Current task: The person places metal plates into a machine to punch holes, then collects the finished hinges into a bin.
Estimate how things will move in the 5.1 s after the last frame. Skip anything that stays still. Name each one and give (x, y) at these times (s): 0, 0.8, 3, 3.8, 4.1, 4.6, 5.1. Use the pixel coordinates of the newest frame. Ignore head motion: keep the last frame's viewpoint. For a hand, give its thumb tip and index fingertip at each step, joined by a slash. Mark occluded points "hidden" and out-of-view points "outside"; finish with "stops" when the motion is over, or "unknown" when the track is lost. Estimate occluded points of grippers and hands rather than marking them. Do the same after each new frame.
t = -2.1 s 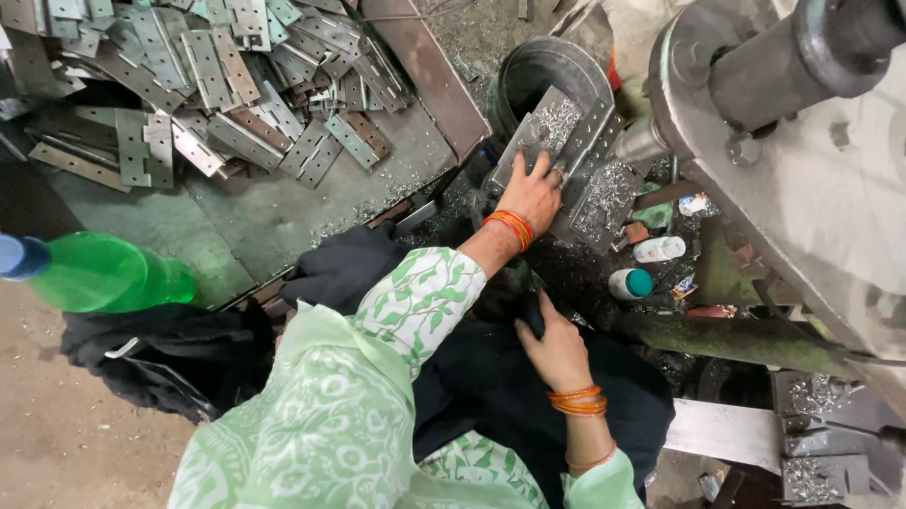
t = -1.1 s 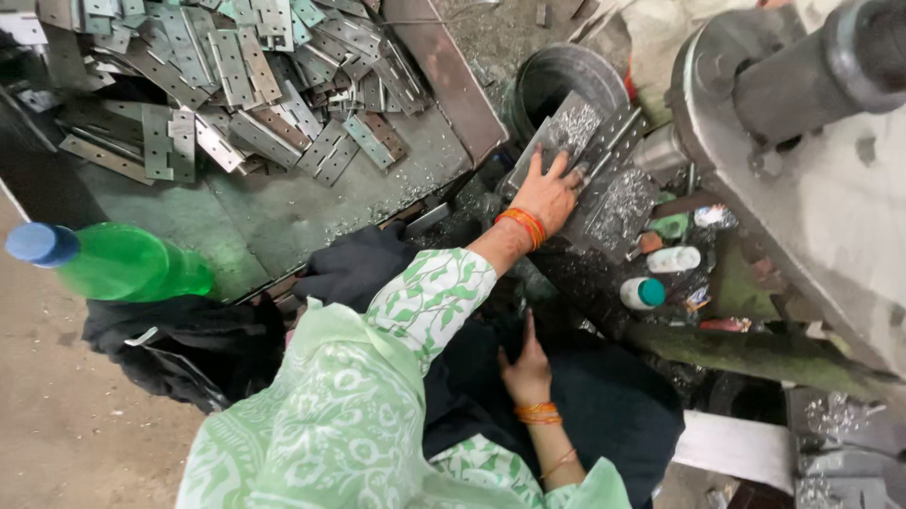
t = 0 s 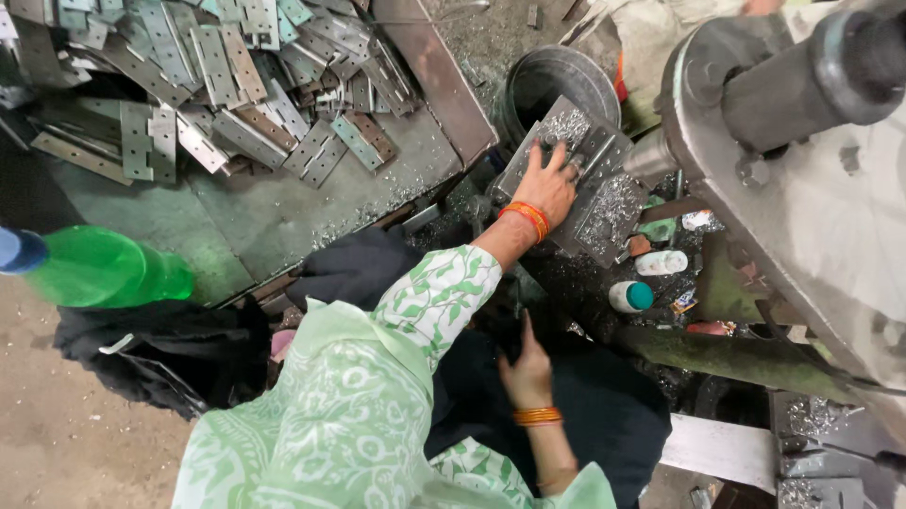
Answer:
steel hinge with holes: (596, 156) (594, 156) (577, 251) (597, 245) (567, 221) (571, 206) (578, 196)
black machine lever handle: (512, 334) (506, 339) (544, 362) (544, 362) (544, 362) (530, 344) (525, 344)
left hand: (568, 192)/(565, 181) (569, 196)/(566, 177) (546, 256)/(558, 240) (546, 217)/(554, 200) (534, 233)/(545, 210) (545, 236)/(541, 226) (547, 224)/(546, 213)

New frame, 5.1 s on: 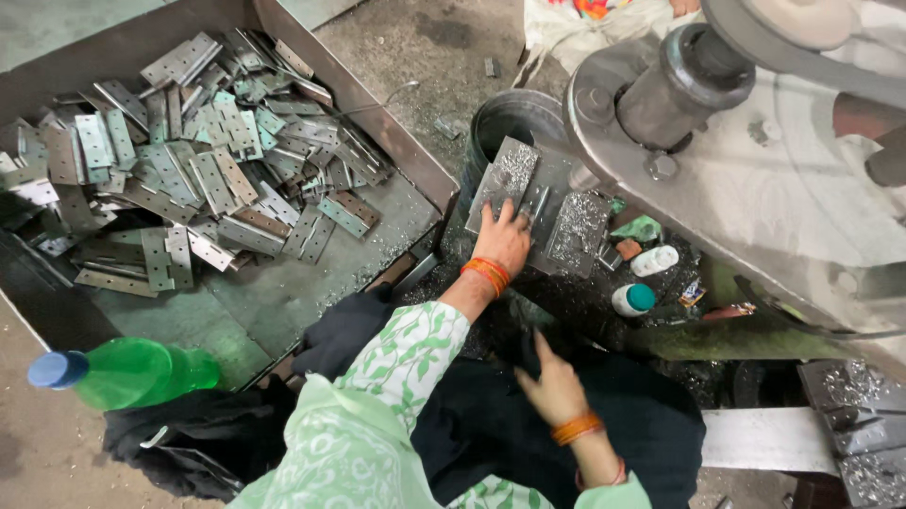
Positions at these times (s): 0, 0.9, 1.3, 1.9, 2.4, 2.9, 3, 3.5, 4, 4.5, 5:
steel hinge with holes: (538, 209) (542, 193) (542, 190) (547, 186) (547, 186) (547, 186) (547, 186) (547, 186) hidden hidden hidden
steel hinge with holes: (350, 212) (350, 212) (350, 212) (350, 212) (322, 220) (338, 211) (335, 201) (529, 263) (530, 212) (532, 205) (532, 194)
black machine lever handle: (529, 353) (509, 370) (527, 347) (530, 347) (525, 342) (530, 343) (526, 341) (519, 344) (517, 337) (511, 359) (505, 366)
left hand: (522, 240)/(520, 231) (527, 222)/(526, 211) (525, 229)/(523, 215) (497, 189)/(494, 162) (371, 219)/(343, 218) (366, 213)/(329, 216) (364, 203)/(324, 205) (525, 291)/(535, 256) (515, 243)/(513, 234) (522, 243)/(518, 232) (522, 240)/(517, 228)
right hand: (517, 376)/(538, 330) (499, 390)/(521, 344) (518, 368)/(535, 325) (518, 367)/(539, 322) (521, 359)/(533, 321) (524, 357)/(536, 321) (519, 356)/(532, 320) (514, 357)/(528, 320) (512, 358)/(530, 315) (502, 376)/(525, 329) (495, 377)/(518, 335)

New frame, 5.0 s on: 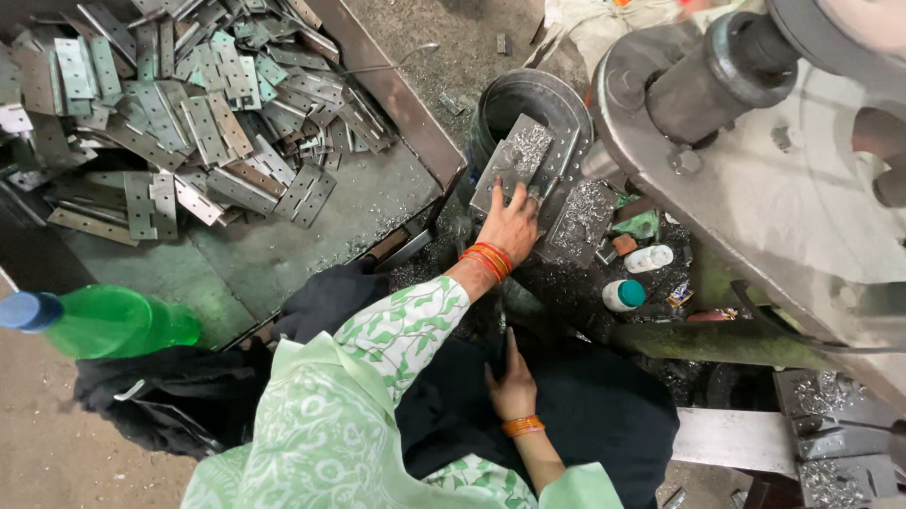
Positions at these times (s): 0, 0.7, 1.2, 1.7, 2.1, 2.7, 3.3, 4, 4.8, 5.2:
steel hinge with holes: (551, 181) (548, 175) (553, 161) (548, 188) (555, 182) (563, 164) (528, 230) (572, 227) (551, 218) (546, 206)
black machine lever handle: (498, 353) (503, 342) (498, 349) (504, 348) (505, 348) (498, 346) (507, 335) (538, 346) (538, 346) (514, 337)
left hand: (530, 228)/(526, 215) (528, 217)/(526, 210) (524, 216)/(525, 208) (524, 220)/(525, 208) (532, 212)/(534, 194) (542, 202)/(539, 186) (484, 261)/(498, 242) (511, 213)/(512, 201) (519, 244)/(525, 222) (522, 231)/(521, 217)
right hand: (487, 364)/(514, 324) (491, 356)/(514, 316) (486, 363)/(513, 318) (494, 368)/(515, 326) (495, 362)/(523, 315) (487, 365)/(516, 320) (498, 358)/(524, 312) (565, 283)/(595, 253) (542, 269)/(548, 243) (504, 357)/(533, 310)

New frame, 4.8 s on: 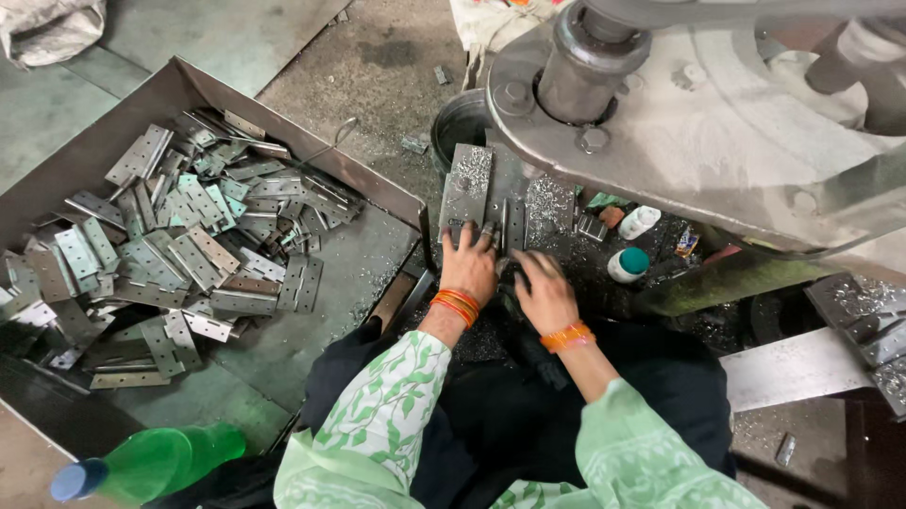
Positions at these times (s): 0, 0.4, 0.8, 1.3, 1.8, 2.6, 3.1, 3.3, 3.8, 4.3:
steel hinge with holes: (503, 233) (501, 223) (501, 220) (500, 216) (502, 205) (499, 191) (501, 182) (502, 182) (500, 196) (500, 196)
steel hinge with holes: (300, 284) (300, 284) (300, 284) (300, 284) (300, 284) (300, 284) (300, 284) (300, 284) (300, 284) (316, 271)
black machine lever handle: (538, 356) (519, 349) (519, 343) (517, 361) (513, 367) (512, 361) (507, 367) (514, 359) (507, 336) (508, 332)
left hand: (494, 262)/(493, 240) (493, 249)/(491, 237) (494, 247)/(491, 235) (490, 246)/(489, 232) (493, 233)/(492, 217) (493, 236)/(490, 221) (497, 227)/(492, 212) (491, 224)/(488, 200) (334, 247)/(309, 239) (333, 274)/(329, 268)
right hand: (517, 279)/(514, 254) (517, 370)/(529, 317) (519, 365)/(532, 314) (512, 382)/(526, 330) (507, 385)/(522, 335) (510, 382)/(520, 330) (504, 385)/(515, 335) (512, 379)/(522, 326) (510, 350)/(516, 312) (508, 341)/(513, 308)

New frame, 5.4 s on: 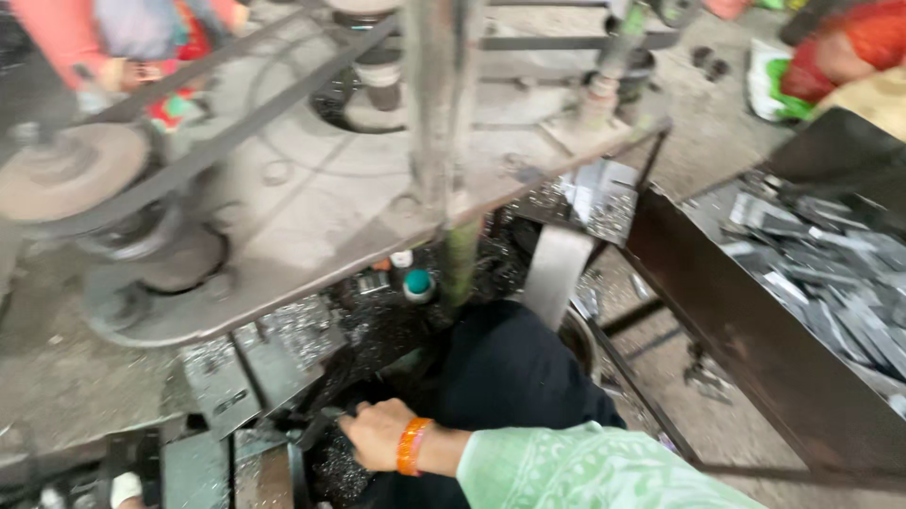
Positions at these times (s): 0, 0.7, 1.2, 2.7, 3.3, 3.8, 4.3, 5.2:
steel hinge with holes: hidden (270, 360) (273, 361) (251, 345) (247, 345) (249, 340) (249, 342) (241, 327)
black machine lever handle: (337, 421) (340, 415) (308, 455) (350, 479) (344, 468) (337, 464) (342, 482) (335, 484)
right hand: (361, 450)/(352, 425) (355, 448)/(350, 431) (356, 456)/(343, 419) (398, 478)/(371, 424) (393, 468)/(370, 416) (390, 456)/(367, 409) (397, 469)/(370, 418) (390, 466)/(365, 421)

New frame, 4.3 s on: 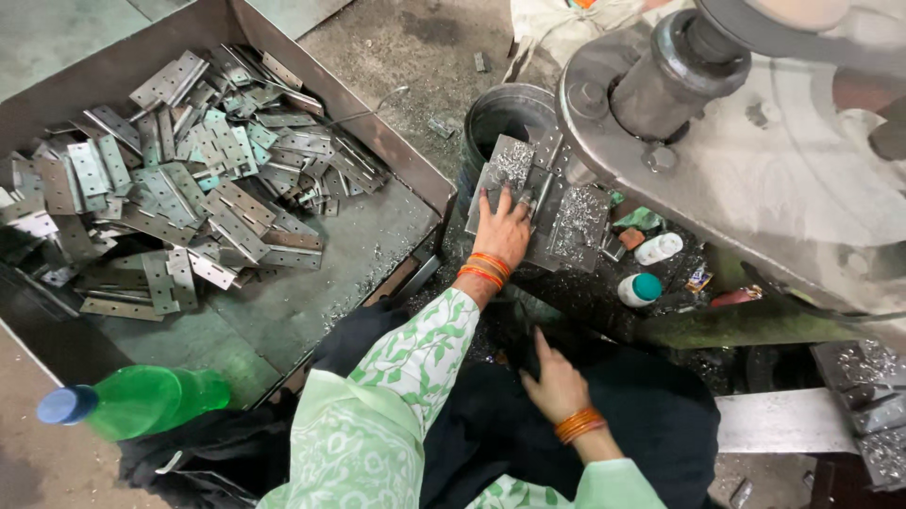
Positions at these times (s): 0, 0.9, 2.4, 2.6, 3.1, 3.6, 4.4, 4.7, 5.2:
steel hinge with holes: (541, 191) (544, 175) (530, 221) (531, 216) (533, 231) (566, 236) (534, 209) (538, 203) (540, 189)
black machine lever handle: (528, 353) (526, 350) (532, 337) (531, 337) (533, 341) (548, 344) (548, 344) (516, 355) (521, 338)
left hand: (527, 225)/(525, 211) (534, 213)/(532, 197) (510, 265)/(512, 251) (511, 258)/(516, 234) (517, 270)/(519, 252) (529, 227)/(529, 213) (521, 238)/(521, 224) (524, 234)/(523, 225) (526, 219)/(525, 209)
right hand: (522, 374)/(539, 324) (522, 369)/(536, 323) (522, 356)/(540, 307) (523, 354)/(540, 305) (524, 354)/(541, 311) (581, 256)/(593, 239) (541, 311)/(550, 273) (514, 372)/(536, 326) (522, 353)/(539, 312)

